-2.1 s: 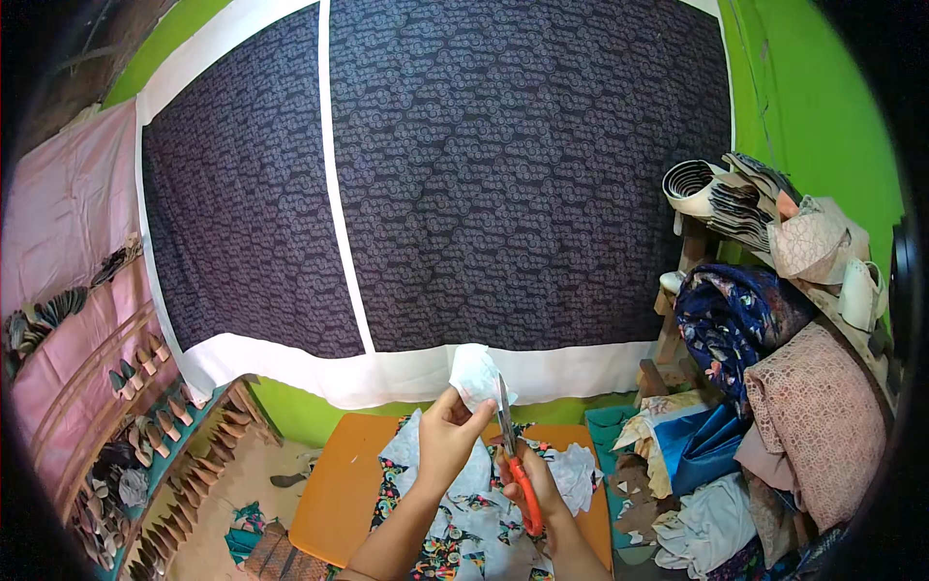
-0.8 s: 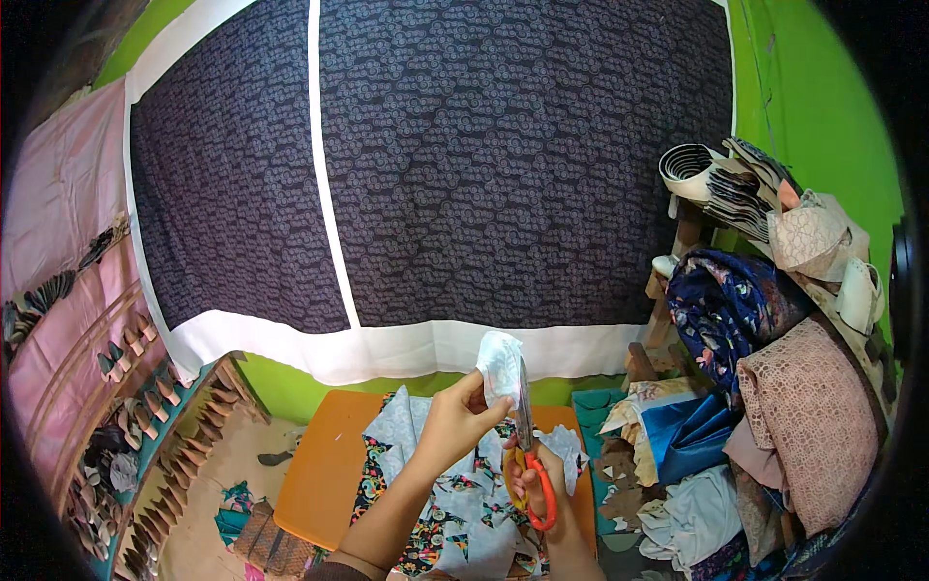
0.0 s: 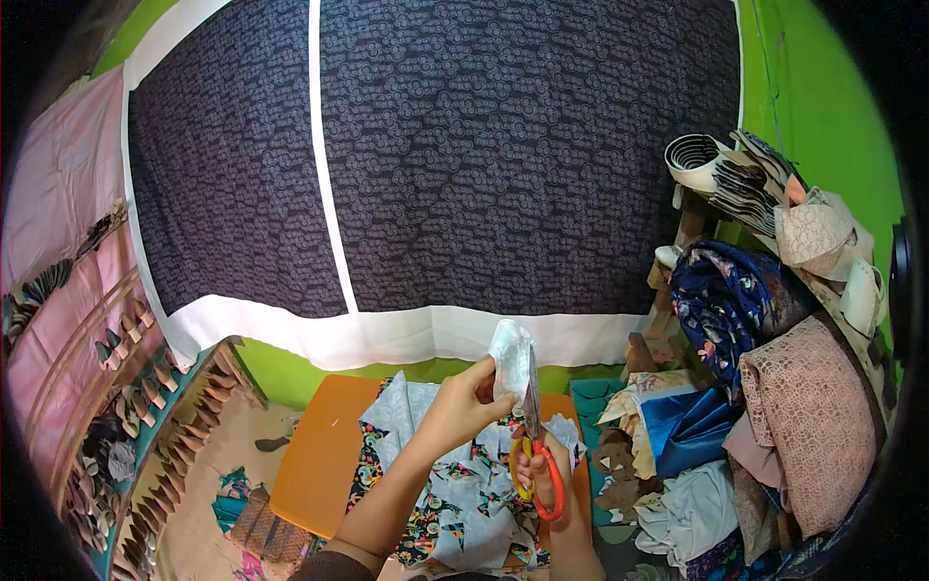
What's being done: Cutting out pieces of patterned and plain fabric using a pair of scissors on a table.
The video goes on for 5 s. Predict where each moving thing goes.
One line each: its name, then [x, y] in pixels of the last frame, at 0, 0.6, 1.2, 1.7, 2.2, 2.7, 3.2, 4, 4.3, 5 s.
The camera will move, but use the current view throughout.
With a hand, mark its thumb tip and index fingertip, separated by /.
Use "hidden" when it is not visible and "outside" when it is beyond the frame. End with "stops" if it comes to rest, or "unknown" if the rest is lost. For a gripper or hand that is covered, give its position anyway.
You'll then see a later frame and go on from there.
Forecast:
scissors with red and yellow handles: [534, 436] [540, 438] [543, 440] [535, 450] [538, 451] [547, 454] [543, 455] [551, 457] [557, 455] [533, 460]
small pale blue fabric piece: [511, 357] [521, 368] [516, 363] [514, 369] [515, 371] [523, 384] [511, 378] [526, 385] [532, 388] [501, 389]
left hand: [517, 398]/[505, 387] [519, 412]/[517, 383] [515, 403]/[512, 374] [526, 393]/[519, 372] [525, 398]/[513, 361] [530, 416]/[519, 396] [529, 399]/[514, 379] [540, 409]/[523, 389] [543, 417]/[527, 387] [516, 408]/[483, 357]
right hand: [538, 454]/[515, 438] [548, 460]/[522, 435] [542, 455]/[525, 443] [539, 461]/[518, 450] [537, 467]/[521, 456] [548, 463]/[528, 450] [524, 478]/[528, 459] [546, 467]/[534, 454] [550, 459]/[540, 453] [521, 471]/[517, 458]

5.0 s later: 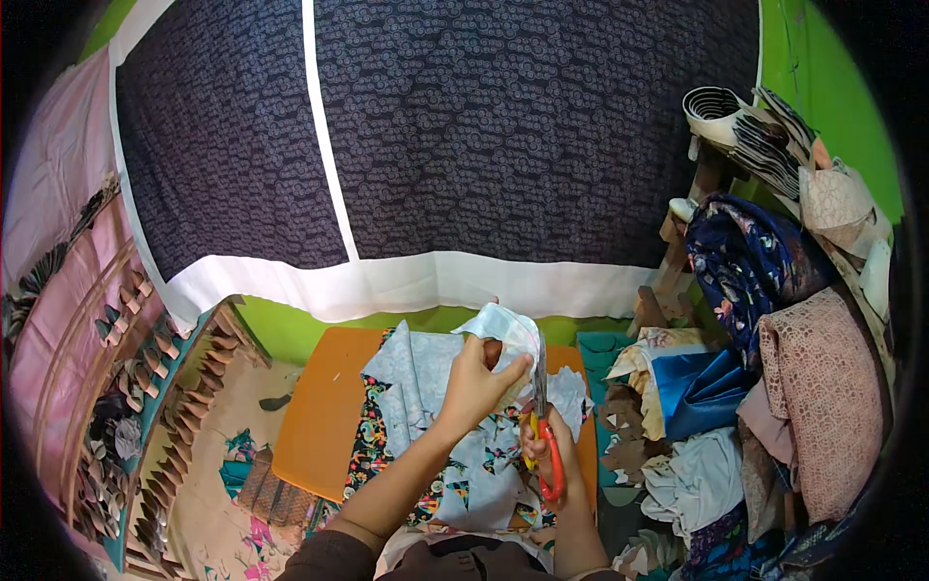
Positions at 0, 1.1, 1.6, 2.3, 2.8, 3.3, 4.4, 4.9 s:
scissors with red and yellow handles: [543, 417] [543, 424] [536, 425] [539, 425] [540, 423] [538, 422] [527, 416] [518, 416]
small pale blue fabric piece: [509, 338] [501, 328] [494, 332] [508, 343] [507, 343] [510, 354] [501, 356] [478, 360]
left hand: [526, 360]/[490, 303] [521, 365]/[498, 301] [518, 365]/[488, 302] [514, 376]/[490, 301] [515, 362]/[481, 288] [516, 364]/[477, 289] [506, 375]/[481, 292] [484, 377]/[453, 299]
right hand: [530, 428]/[525, 413] [534, 435]/[525, 423] [515, 442]/[519, 421] [524, 438]/[521, 425] [528, 441]/[525, 428] [520, 442]/[522, 423] [519, 433]/[512, 422] [508, 433]/[504, 424]

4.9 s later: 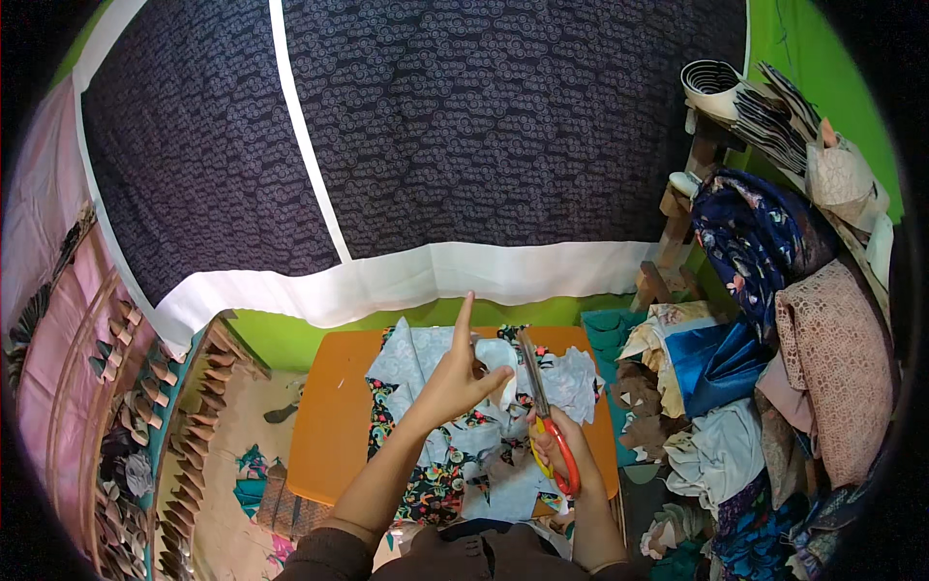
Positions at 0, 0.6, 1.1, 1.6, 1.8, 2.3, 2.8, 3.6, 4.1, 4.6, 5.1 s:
scissors with red and yellow handles: [544, 413] [534, 401] [531, 426] [525, 474] [518, 480] [507, 485] [504, 481] [506, 484] [510, 484] stops
small pale blue fabric piece: [498, 360] [499, 419] [497, 448] [491, 437] [486, 439] [482, 424] [480, 422] [482, 426] [483, 425] [485, 428] [491, 445]
left hand: [506, 377]/[464, 297] [504, 438]/[461, 376] [498, 434]/[504, 434] [490, 428]/[480, 446] [484, 430]/[473, 445] [483, 434]/[472, 437] [482, 429]/[471, 431] [481, 432]/[478, 437] [481, 433]/[476, 443] [486, 436]/[480, 444] [489, 432]/[483, 436]
right hand: [537, 433]/[529, 421] [506, 420]/[515, 398] [511, 445]/[518, 419] [516, 492]/[510, 476] [514, 487]/[506, 481] [493, 501]/[494, 482] [501, 498]/[492, 473] [498, 498]/[494, 483] [506, 495]/[498, 485] [508, 491]/[501, 484] [500, 495]/[503, 481]

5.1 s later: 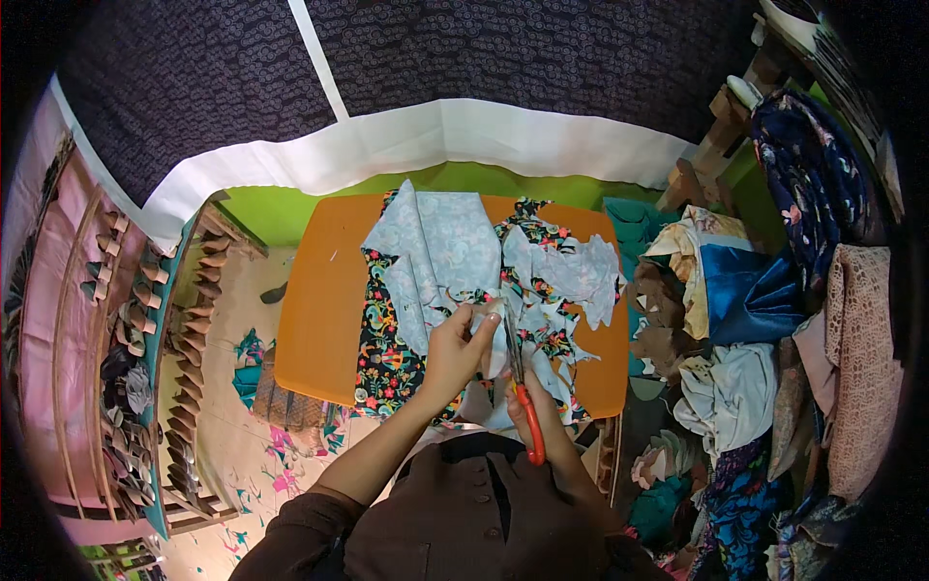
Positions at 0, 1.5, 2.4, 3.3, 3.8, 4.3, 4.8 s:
scissors with red and yellow handles: [520, 382] [521, 380] [524, 378] [537, 352] [544, 319] [517, 317] [527, 336]
small pale blue fabric piece: [495, 334] [497, 344] [496, 349] [500, 343] [500, 346] [502, 353] [454, 318]
left hand: [495, 318]/[487, 323] [496, 323]/[492, 331] [503, 331]/[497, 338] [498, 325]/[497, 331] [483, 352]/[478, 350] [498, 367]/[480, 374] [441, 318]/[437, 317]
right hand: [501, 397]/[505, 379] [519, 396]/[505, 382] [520, 392]/[511, 374] [510, 365]/[522, 351] [522, 345]/[525, 320] [510, 344]/[503, 316] [510, 355]/[513, 335]

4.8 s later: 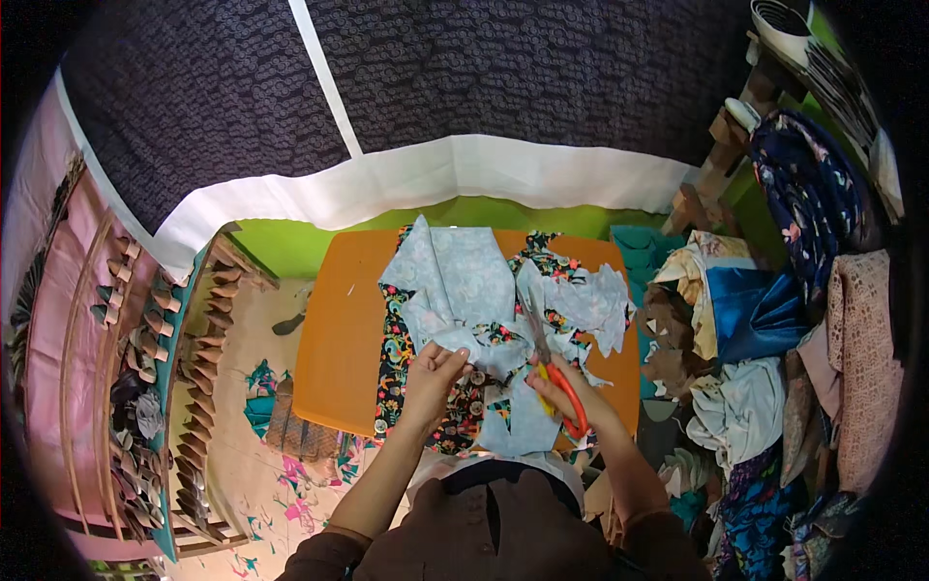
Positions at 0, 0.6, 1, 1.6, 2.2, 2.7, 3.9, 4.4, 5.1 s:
scissors with red and yellow handles: [547, 366] [521, 399] [521, 399] [520, 396] [524, 398] [528, 403] [534, 403] stops
left hand: [467, 352]/[462, 350] [486, 351]/[475, 349] [481, 344]/[470, 348] [491, 350]/[479, 355] [497, 356]/[487, 345] [495, 362]/[474, 321] [497, 362]/[480, 336] [497, 359]/[482, 340] [502, 366]/[486, 348]
right hand: [532, 385]/[534, 366] [510, 424]/[506, 391] [513, 422]/[507, 390] [512, 417]/[506, 390] [522, 412]/[508, 399] [528, 412]/[515, 408] [532, 418]/[518, 401] [541, 422]/[525, 403] [542, 421]/[519, 407]

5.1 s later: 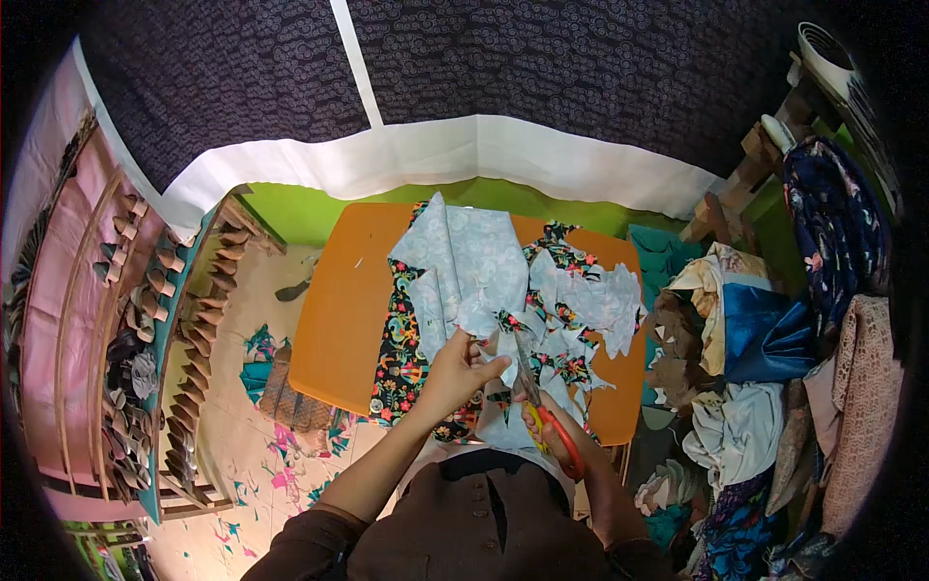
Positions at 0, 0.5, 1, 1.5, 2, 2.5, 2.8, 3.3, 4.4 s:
small pale blue fabric piece: [491, 337] [490, 336] [491, 346] [494, 340] [502, 356] [501, 358] stops
left hand: [508, 359]/[493, 339] [508, 359]/[493, 335] [512, 374]/[502, 343] [504, 352]/[484, 323] [505, 356]/[466, 303] [500, 358]/[461, 304] [502, 357]/[462, 303] [498, 359]/[458, 305] [499, 364]/[455, 307]

